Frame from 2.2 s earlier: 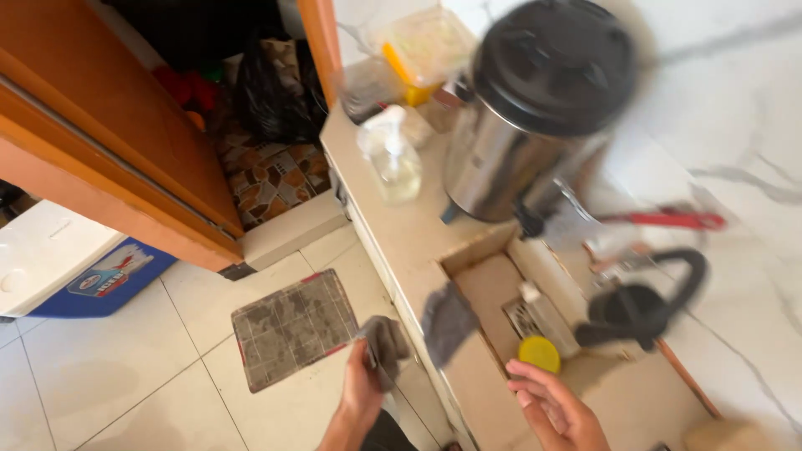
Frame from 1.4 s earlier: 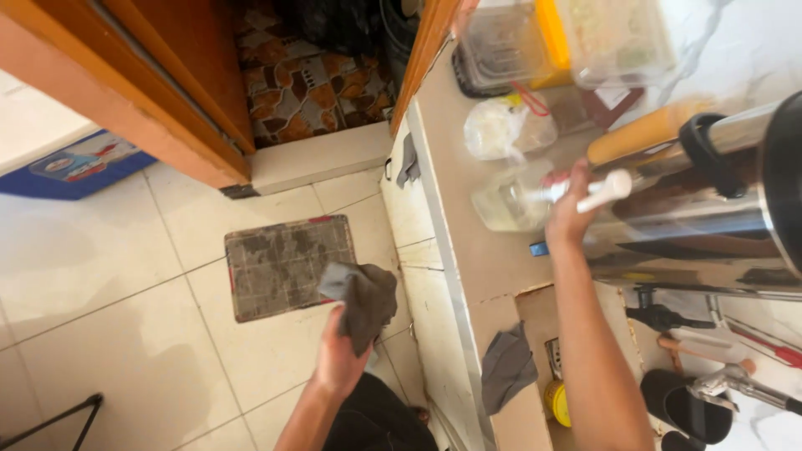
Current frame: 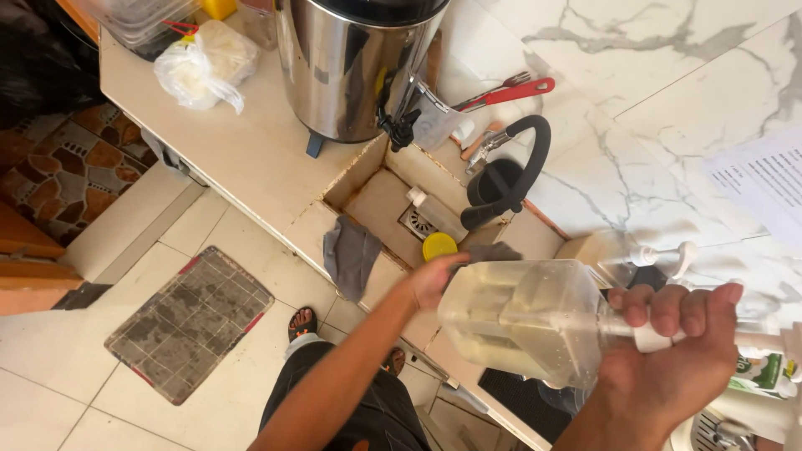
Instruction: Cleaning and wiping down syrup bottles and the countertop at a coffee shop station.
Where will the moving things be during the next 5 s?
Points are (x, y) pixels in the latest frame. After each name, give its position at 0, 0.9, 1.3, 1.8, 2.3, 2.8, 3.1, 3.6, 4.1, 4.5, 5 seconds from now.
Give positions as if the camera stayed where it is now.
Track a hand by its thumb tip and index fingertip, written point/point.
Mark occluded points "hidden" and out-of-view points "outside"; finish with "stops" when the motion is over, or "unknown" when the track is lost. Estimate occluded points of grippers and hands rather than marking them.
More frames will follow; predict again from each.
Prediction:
gray-brown cleaning cloth: (491, 254) (432, 269) (455, 277) (500, 292) (470, 264) (496, 258) (513, 254) (604, 340) (509, 370) (474, 324) (493, 335)
clear syrup pump bottle: (533, 319) (520, 301) (522, 299) (566, 284) (553, 280) (528, 322) (525, 333) (616, 403) (601, 372) (571, 254) (558, 238)
left hand: (476, 257)/(501, 262) (431, 287)/(455, 258) (463, 262)/(498, 271) (515, 315)/(514, 253) (479, 292)/(496, 274) (491, 284)/(518, 286) (477, 267)/(514, 287) (593, 386)/(590, 373) (492, 328)/(526, 341) (430, 296)/(460, 299) (438, 306)/(470, 310)
right hand: (737, 296)/(690, 330) (742, 299)/(679, 338) (691, 252)/(635, 305) (792, 269)/(678, 317) (768, 284)/(678, 323) (743, 331)/(678, 361) (728, 316)/(683, 363) outside (738, 408)/(655, 410) (636, 215)/(621, 244) (595, 198)/(594, 222)

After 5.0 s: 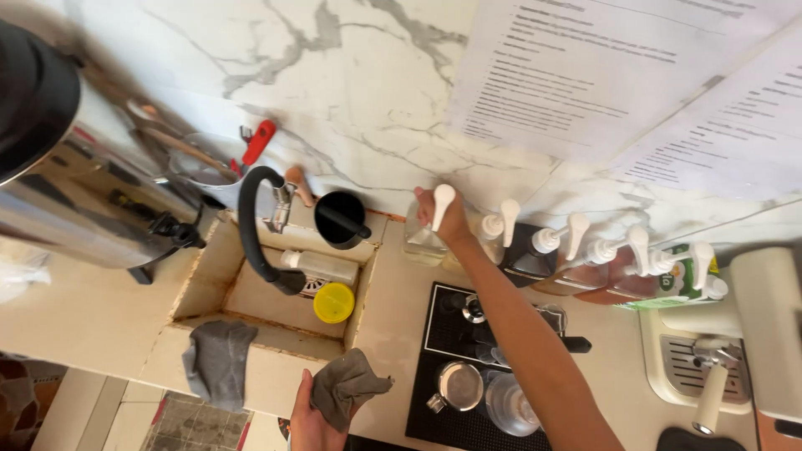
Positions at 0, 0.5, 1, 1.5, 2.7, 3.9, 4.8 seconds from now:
gray-brown cleaning cloth: (347, 386) (358, 380) (397, 400) (429, 446) (264, 421) (216, 352) (216, 352)
clear plastic shaker: hidden (578, 419) (578, 419) (578, 419) (578, 419) (578, 419) (577, 402)
left hand: (306, 371)/(348, 357) (333, 361)/(369, 356) (378, 374)/(413, 383) (425, 417)/(449, 440) (216, 408)/(224, 391) outside (452, 402)/(442, 347)
right hand: (415, 189)/(427, 211) (435, 239)/(457, 210) (638, 400)/(613, 397) outside (258, 422)/(272, 403) outside (539, 425)/(571, 375)

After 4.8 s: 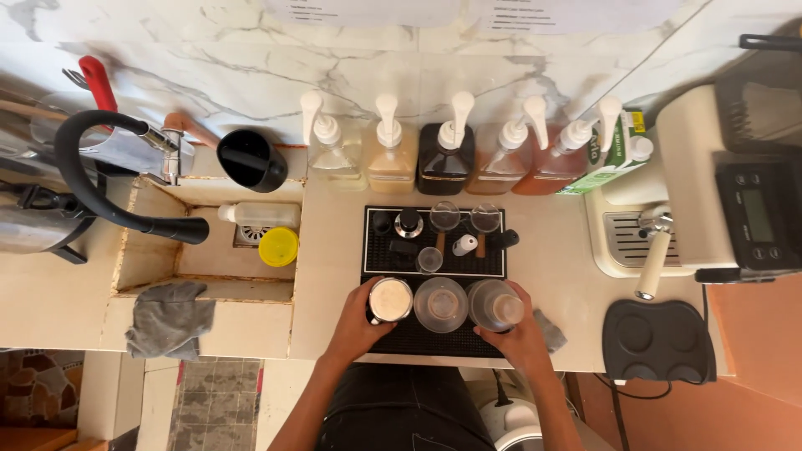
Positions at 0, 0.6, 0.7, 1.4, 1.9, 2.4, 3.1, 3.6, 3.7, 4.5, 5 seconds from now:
small steel pitcher: (390, 301) (388, 311) (388, 314) (388, 319) (385, 316) stops
clear plastic shaker: (441, 304) (441, 304) (441, 304) (441, 304) (443, 306) (443, 322) stops
clear plastic shaker: (495, 306) (496, 319) (499, 320) (492, 320) (490, 319) (498, 325) stops
black milk frother: (503, 239) (503, 239) (503, 239) (503, 239) (503, 239) (503, 239) (503, 239) (503, 239) (503, 239) (503, 239) (507, 257)
left hand: (394, 326)/(378, 277) (399, 332)/(368, 297) (400, 336)/(368, 300) (384, 356)/(376, 292) (424, 349)/(417, 272) (435, 346)/(437, 293) (435, 363)/(439, 288) (371, 284)/(368, 271) (370, 285)/(368, 270) (365, 256)/(363, 250) (462, 247)/(474, 227)
right hand: (474, 333)/(506, 280) (489, 347)/(527, 302) (505, 353)/(540, 310) (513, 338)/(545, 298) (470, 348)/(507, 295) (479, 348)/(510, 301) (532, 338)/(525, 302) (516, 292)/(513, 286) (514, 290)/(513, 285) (508, 265)/(516, 241) (495, 267)/(498, 245)

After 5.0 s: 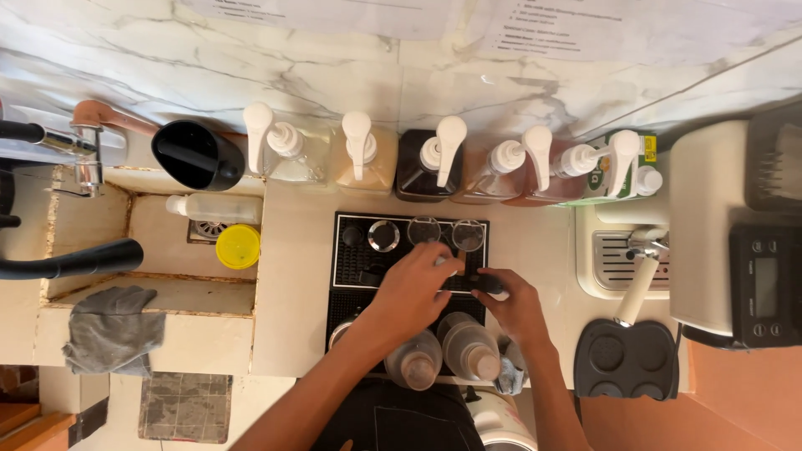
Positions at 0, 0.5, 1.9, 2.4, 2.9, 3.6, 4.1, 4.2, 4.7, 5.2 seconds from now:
white milk frother: (444, 263) (462, 288) (469, 292) (473, 289) (464, 292) stops
clear measuring jigger: (406, 285) (406, 285) (406, 285) (406, 285) (406, 285) (411, 292) (428, 295) (428, 298) (438, 301) (438, 301)
black coffee distribution tool: (372, 276) (372, 276) (372, 276) (372, 276) (372, 276) (379, 278) (398, 297) stops
small black knob-shaped tool: (351, 234) (351, 234) (351, 234) (351, 234) (351, 234) (351, 234) (351, 234) (351, 234) (351, 239) (354, 268)
left hand: (440, 288)/(455, 268) (460, 295)/(463, 284) (465, 297)/(473, 283) (450, 292)/(467, 276) (327, 243)/(341, 220) (375, 289)/(383, 262) (393, 296)/(403, 284) (393, 298)/(405, 285) (349, 261)/(343, 232) (356, 282)/(360, 259)
right hand: (475, 294)/(480, 269) (473, 301)/(477, 274) (478, 298)/(481, 272) (483, 300)/(484, 273) (515, 258)/(513, 242) (415, 313)/(403, 282) (429, 321)/(425, 286) (429, 324)/(424, 287) (430, 287)/(418, 241) (377, 260)/(371, 226)

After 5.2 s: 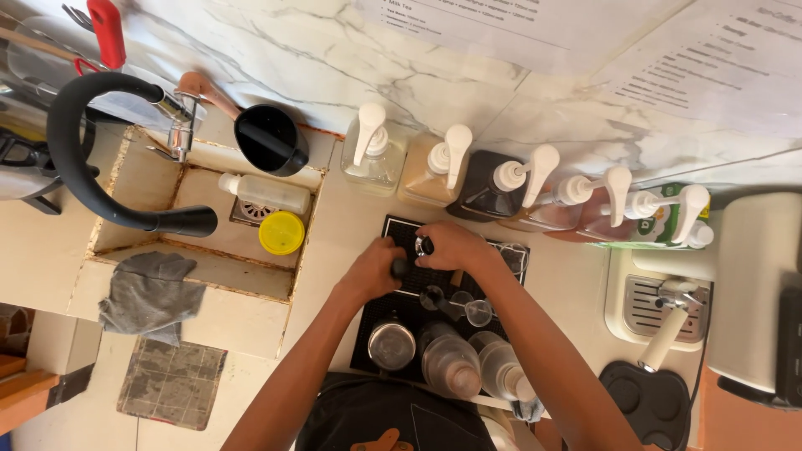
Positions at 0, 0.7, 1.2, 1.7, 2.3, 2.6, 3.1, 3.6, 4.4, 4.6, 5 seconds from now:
steel tamper with black handle: (424, 246) (420, 265) (415, 275) (428, 281) stops
shot glass with wooden handle: (471, 246) (471, 246) (471, 246) (471, 246) (468, 244) (425, 229) (412, 236) stops
shot glass with wooden handle: (511, 257) (511, 257) (511, 257) (511, 257) (513, 259) (514, 258) (495, 257) (445, 246) (443, 243) (446, 242) (443, 248)
left hand: (396, 282)/(403, 261) (373, 284)/(395, 261) (392, 248)/(411, 236) (459, 239)/(451, 230) (467, 264)/(470, 223) (419, 249)/(429, 204) (399, 264)/(409, 212) (392, 264)/(401, 225) (394, 256)/(402, 222) stops
right hand: (422, 265)/(419, 231) (416, 283)/(420, 260) (415, 293)/(420, 272) (461, 271)/(464, 261) (517, 280)/(522, 239) (513, 277)/(515, 235) (498, 275)/(503, 231) (451, 263)/(445, 223) (446, 264)/(440, 224) (446, 264)/(443, 223) (451, 266)/(451, 227)

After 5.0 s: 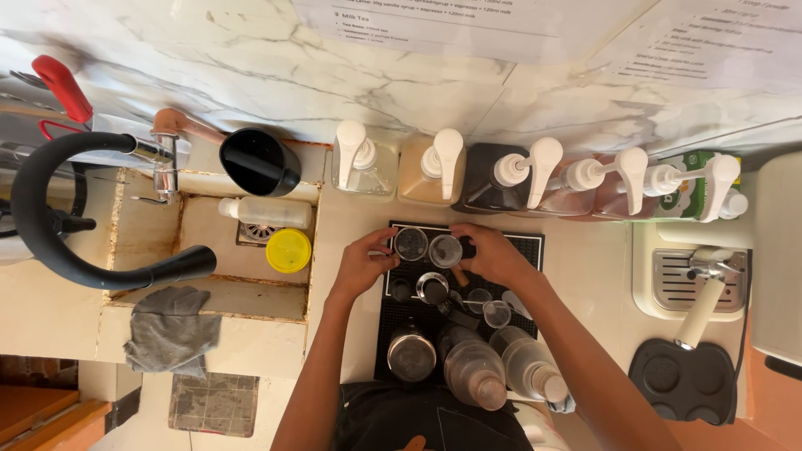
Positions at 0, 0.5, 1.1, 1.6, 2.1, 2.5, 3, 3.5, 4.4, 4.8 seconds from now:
clear measuring jigger: (496, 313) (496, 313) (496, 313) (496, 313) (496, 313) (496, 313) (496, 313) (509, 308) (507, 268) (499, 261)
black coffee distribution tool: (459, 313) (459, 313) (459, 313) (460, 315) (461, 316) (461, 317) (574, 270) (553, 270) (542, 263) (543, 262)
left hand: (395, 264)/(396, 231) (393, 266)/(398, 234) (378, 268)/(378, 241) (393, 296)/(382, 284) (392, 294)/(386, 279) (391, 307)/(386, 282) (467, 320)/(462, 288) (503, 320)/(518, 291) (493, 268)/(513, 250) (486, 258)/(505, 243)
right hand: (455, 269)/(450, 227) (451, 273)/(446, 233) (464, 268)/(458, 223) (435, 306)/(428, 283) (440, 327)/(446, 283) (476, 337)/(450, 311) (562, 294)/(556, 259) (543, 284)/(541, 255) (526, 273)/(526, 251) (530, 272)/(537, 248)

